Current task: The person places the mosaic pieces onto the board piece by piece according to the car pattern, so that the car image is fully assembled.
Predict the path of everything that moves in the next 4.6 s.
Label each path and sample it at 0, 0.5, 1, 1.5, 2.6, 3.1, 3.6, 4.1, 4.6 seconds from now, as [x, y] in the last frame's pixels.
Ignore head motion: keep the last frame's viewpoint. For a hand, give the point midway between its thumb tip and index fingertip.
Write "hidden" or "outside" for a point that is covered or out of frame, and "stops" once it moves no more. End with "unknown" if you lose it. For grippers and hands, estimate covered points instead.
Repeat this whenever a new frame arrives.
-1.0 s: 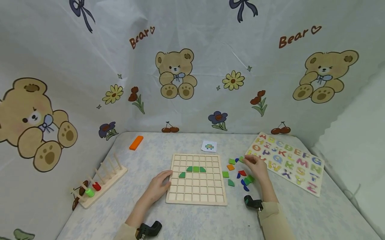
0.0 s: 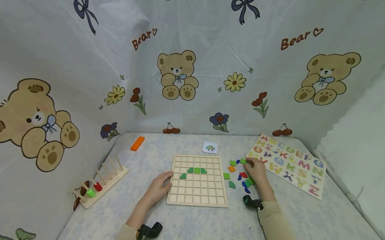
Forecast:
light green square mosaic piece: [243, 161] [243, 160] [241, 152] [224, 154] [195, 167] [189, 171] [190, 173] stops
right hand: [248, 162] [248, 161] [246, 153] [229, 156] [200, 169] [193, 172] [194, 174] stops

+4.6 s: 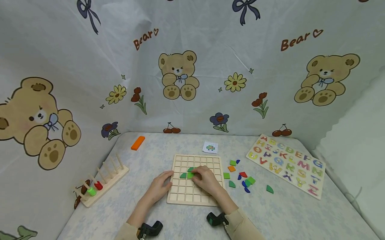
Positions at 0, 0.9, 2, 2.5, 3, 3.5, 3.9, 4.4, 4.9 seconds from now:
orange square mosaic piece: [231, 169] [231, 169] [231, 169] [231, 168] [231, 168] [231, 167] [231, 164] [222, 163] [211, 166]
right hand: [194, 176] [216, 158] [236, 166] [235, 167] [236, 168] [236, 169] [235, 165] [227, 164] [215, 168]

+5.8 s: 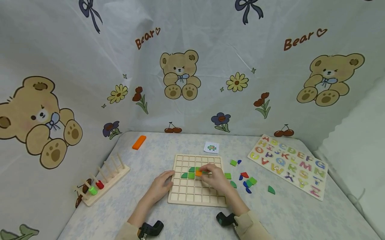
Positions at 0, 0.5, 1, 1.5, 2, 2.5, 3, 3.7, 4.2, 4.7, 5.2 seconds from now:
right hand: [202, 174] [202, 176] [200, 177] [204, 170] [221, 166] [244, 165] [249, 169] [247, 174] [248, 172] [247, 175] [249, 172]

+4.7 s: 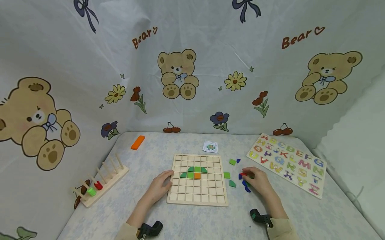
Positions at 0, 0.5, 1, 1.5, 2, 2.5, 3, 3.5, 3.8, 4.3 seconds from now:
red mosaic piece: [244, 174] [245, 173] [248, 170] [247, 169] [247, 169] [247, 170] [249, 167] [244, 163] [235, 164] [219, 166]
right hand: [246, 174] [248, 171] [254, 168] [251, 169] [249, 170] [248, 169] [251, 166] [246, 163] [236, 164] [220, 166]

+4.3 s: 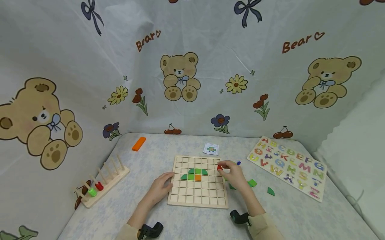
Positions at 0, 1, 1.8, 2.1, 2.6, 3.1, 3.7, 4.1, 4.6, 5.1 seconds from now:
red mosaic piece: [220, 167] [204, 177] stops
right hand: [220, 168] [204, 177] [204, 178] [204, 178] [205, 175] [224, 168] [265, 175] [276, 185] [272, 190] [271, 191]

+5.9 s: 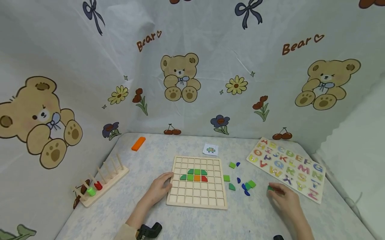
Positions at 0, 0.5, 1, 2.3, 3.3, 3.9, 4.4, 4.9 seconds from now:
dark green quarter-circle mosaic piece: [270, 188] [268, 183] [251, 175] [214, 172] [211, 177] stops
right hand: [272, 188] [270, 182] [252, 174] [214, 173] [211, 178] [211, 179] [211, 179] [219, 173]

